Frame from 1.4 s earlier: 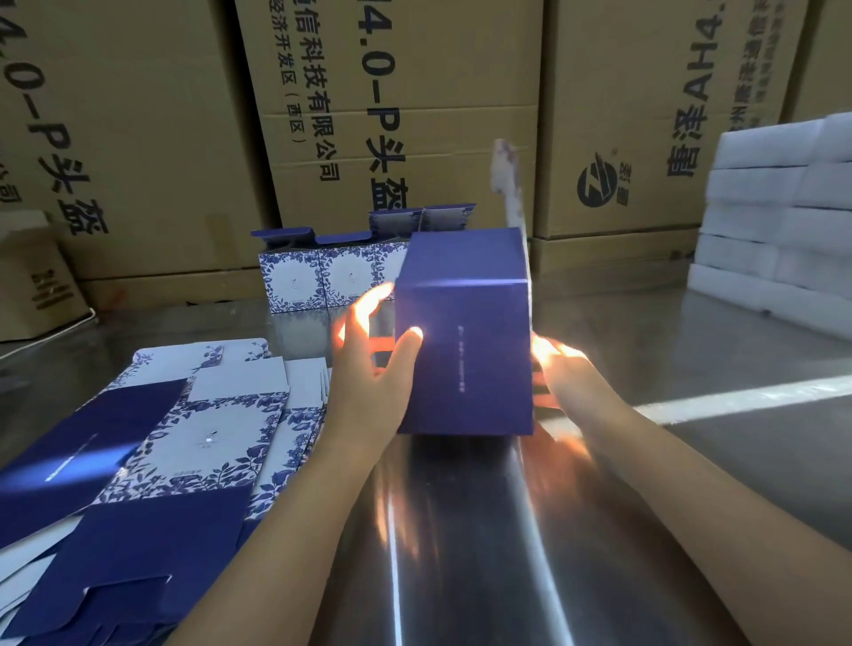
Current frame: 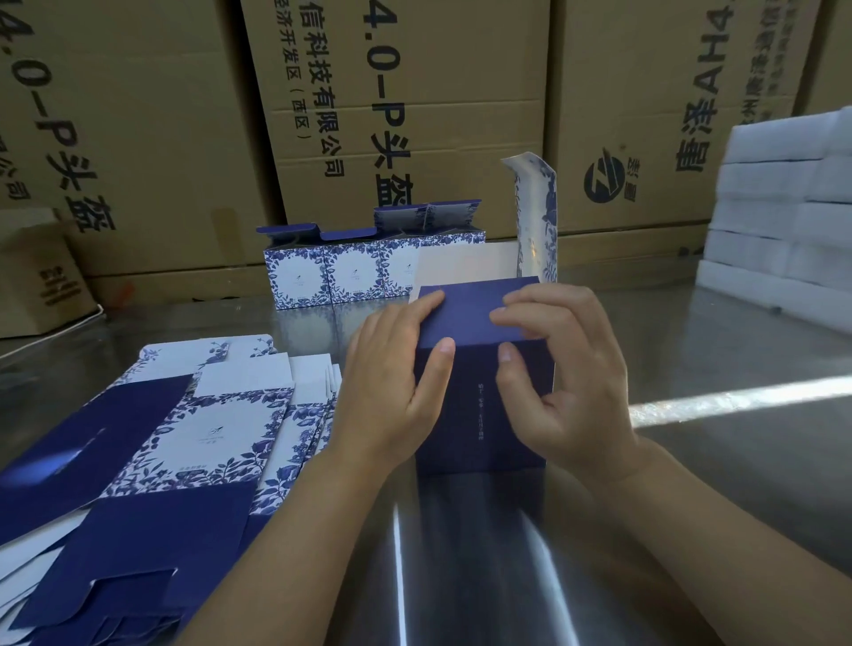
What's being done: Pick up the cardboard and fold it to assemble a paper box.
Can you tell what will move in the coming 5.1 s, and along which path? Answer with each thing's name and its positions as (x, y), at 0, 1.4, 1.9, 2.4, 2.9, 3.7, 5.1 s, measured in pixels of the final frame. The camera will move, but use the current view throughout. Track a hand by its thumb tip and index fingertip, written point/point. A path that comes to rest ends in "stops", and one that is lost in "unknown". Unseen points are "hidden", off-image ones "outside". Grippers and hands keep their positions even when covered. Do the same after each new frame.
blue and white floral paper box: (479, 373) (478, 373) (477, 373) (464, 368) stops
left hand: (445, 334)/(438, 290) (437, 339)/(440, 349) (437, 339)/(439, 348) (417, 333)/(422, 340) (421, 333)/(426, 340) (423, 335)/(427, 338) (465, 338)/(460, 327)
right hand: (512, 333)/(495, 306) (476, 345)/(460, 337) (479, 339)/(467, 332) (527, 333)/(503, 319) (546, 343)/(517, 325) (515, 330)/(510, 331) (484, 331)/(471, 327)

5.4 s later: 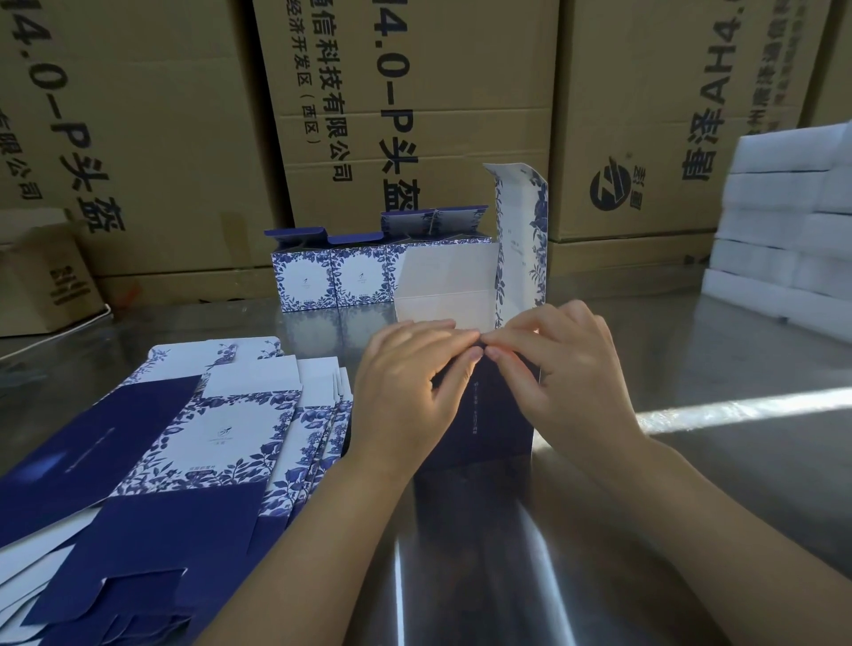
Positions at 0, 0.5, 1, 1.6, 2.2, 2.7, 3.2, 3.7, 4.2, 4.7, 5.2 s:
blue and white floral paper box: (474, 376) (476, 375) (473, 376) (472, 372) (475, 372) (478, 379) (502, 384) (487, 390) (487, 394) (483, 390) (485, 379)
left hand: (474, 343)/(475, 335) (471, 348)/(472, 342) (435, 339)/(454, 329) (431, 341)/(450, 327) (432, 343)/(454, 332) (447, 339)/(467, 309) (399, 322)/(398, 268) (397, 338)/(410, 301) (401, 347)/(432, 324) (469, 345)/(470, 340) (437, 340)/(444, 334)
right hand: (496, 339)/(483, 336) (496, 337)/(485, 336) (508, 337)/(493, 331) (561, 348)/(522, 326) (560, 347)/(528, 325) (502, 335)/(477, 342) (587, 288)/(547, 335) (556, 293)/(535, 311) (565, 290)/(537, 314) (553, 303)/(530, 315) (507, 341)/(495, 337)

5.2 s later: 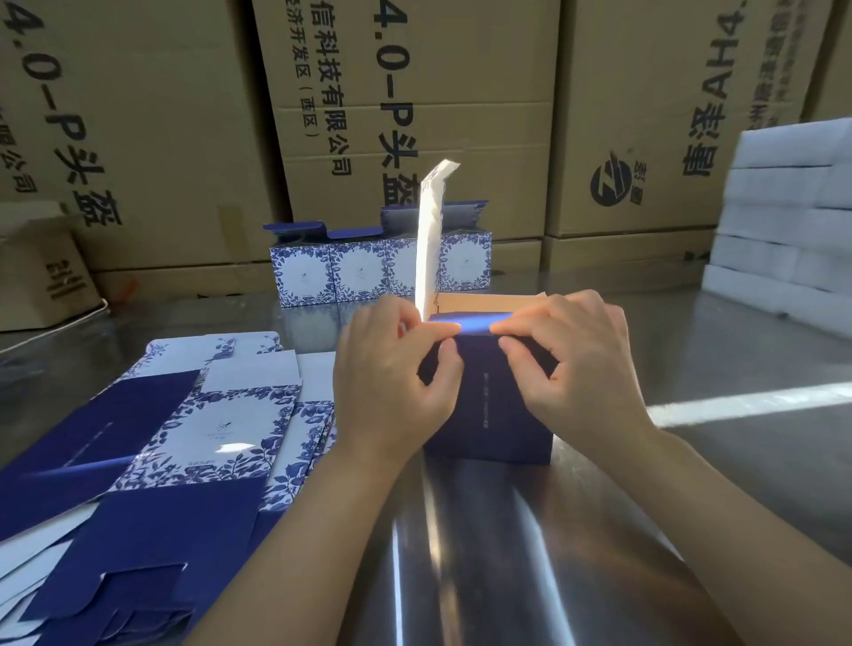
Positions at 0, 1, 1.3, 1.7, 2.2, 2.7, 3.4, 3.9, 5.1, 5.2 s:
left hand: (440, 334)/(446, 328) (455, 330)/(457, 333) (472, 332)/(475, 324) (471, 333)/(470, 332) (454, 337)/(458, 335) (445, 329)/(447, 337) (461, 333)/(462, 334) (452, 326)/(451, 332) stops
right hand: (510, 335)/(497, 331) (497, 335)/(485, 329) (495, 334)/(485, 329) (495, 333)/(490, 333) (496, 337)/(489, 332) (522, 336)/(499, 330) (521, 341)/(501, 336) (517, 331)/(507, 323) (510, 323)/(542, 299) (509, 326)/(534, 307)

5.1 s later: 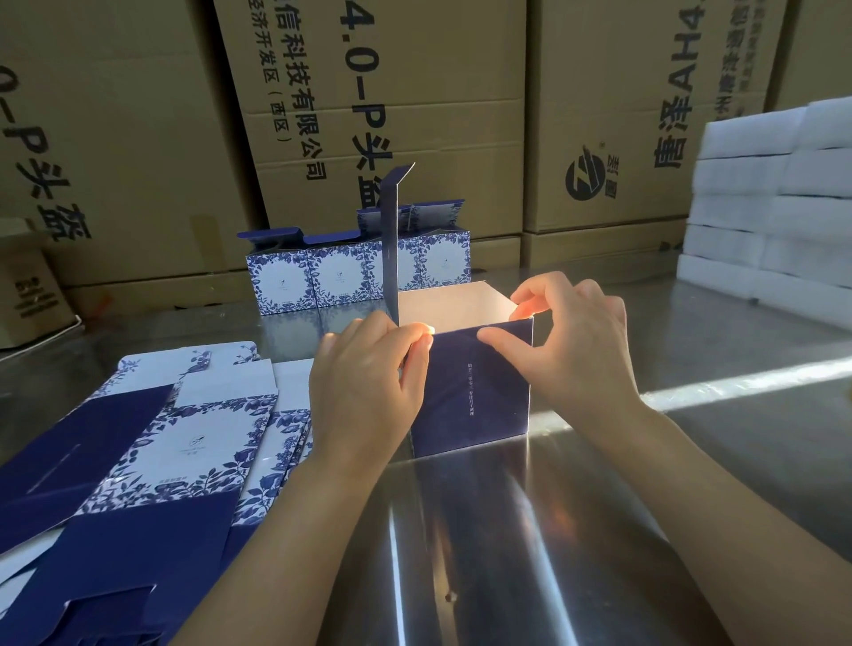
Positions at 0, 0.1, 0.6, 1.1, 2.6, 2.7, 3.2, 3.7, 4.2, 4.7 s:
blue and white floral paper box: (463, 365) (465, 365) (454, 364) (451, 362) (445, 393) (445, 393) (462, 400) (464, 407) stops
left hand: (417, 332)/(419, 337) (417, 332)/(419, 337) (396, 330)/(403, 335) (384, 333)/(393, 334) (374, 318)/(386, 328) (375, 322)/(392, 337) (379, 349)/(392, 300) (373, 338)/(392, 320) (392, 336)/(396, 316) (398, 336)/(418, 333)
right hand: (480, 323)/(511, 297) (480, 326)/(504, 306) (518, 317)/(509, 319) (506, 326)/(502, 329) (503, 306)/(492, 319) (498, 311)/(488, 321) (508, 314)/(490, 293) (510, 314)/(496, 310) (506, 306)/(488, 312) (507, 310)/(500, 329)

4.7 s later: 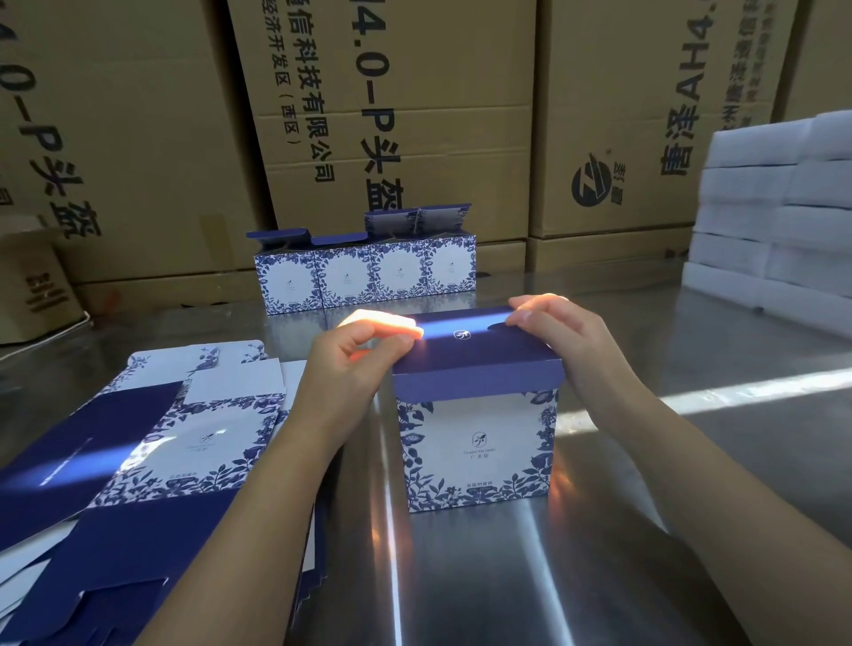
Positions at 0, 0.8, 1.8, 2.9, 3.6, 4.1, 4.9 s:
blue and white floral paper box: (475, 405) (472, 398) (465, 390) (470, 386) (464, 380) (460, 378) (458, 373)
left hand: (407, 338)/(427, 336) (429, 353)/(435, 332) (456, 358)/(459, 333) (460, 357)/(465, 339) (450, 347)/(452, 339) (432, 351)/(439, 338) (418, 345)/(423, 331)
right hand: (515, 314)/(508, 333) (515, 329)/(498, 326) (469, 363)/(459, 338) (466, 352)/(463, 334) (486, 349)/(476, 332) (500, 352)/(487, 335) (505, 346)/(501, 325)

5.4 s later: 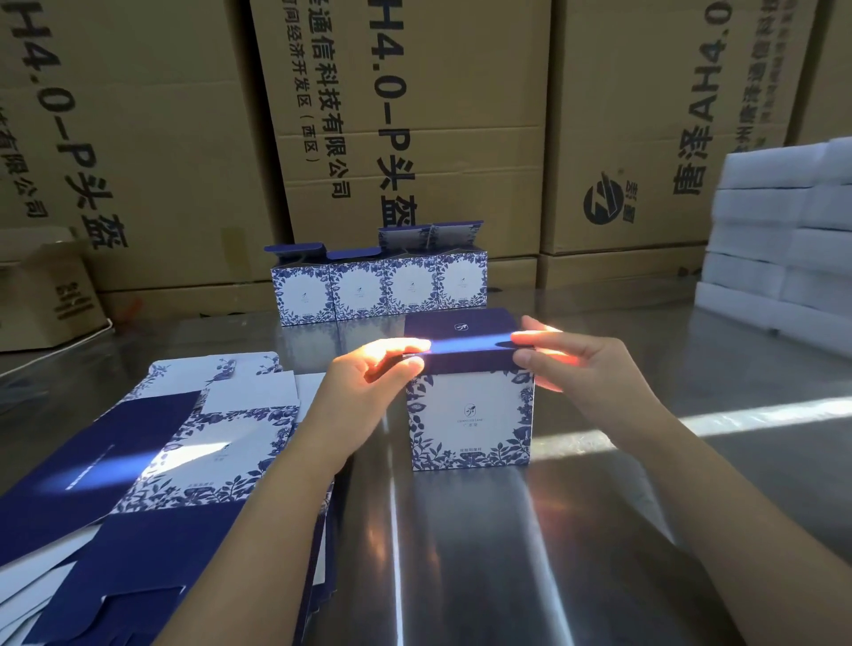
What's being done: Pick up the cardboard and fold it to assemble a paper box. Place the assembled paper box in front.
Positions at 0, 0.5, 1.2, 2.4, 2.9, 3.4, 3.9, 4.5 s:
blue and white floral paper box: (469, 389) (434, 299) (296, 307) (289, 301) stops
flat blue floral cardboard blank: (160, 456) (160, 456) (160, 456) (160, 456) (168, 461) (183, 460) (206, 456) (214, 457)
left hand: (419, 360)/(433, 346) (382, 294)/(387, 266) (261, 301)/(261, 295) (262, 360)/(238, 321) (247, 428)/(241, 408) (215, 427)/(215, 418) (154, 444)/(83, 451) (168, 434)/(145, 444)
right hand: (516, 357)/(509, 337) (474, 272)/(467, 250) (331, 295)/(318, 276) (326, 333)/(358, 310) (319, 463)/(356, 498) (281, 503)/(351, 512) (332, 468)/(334, 469) (302, 454)/(329, 485)

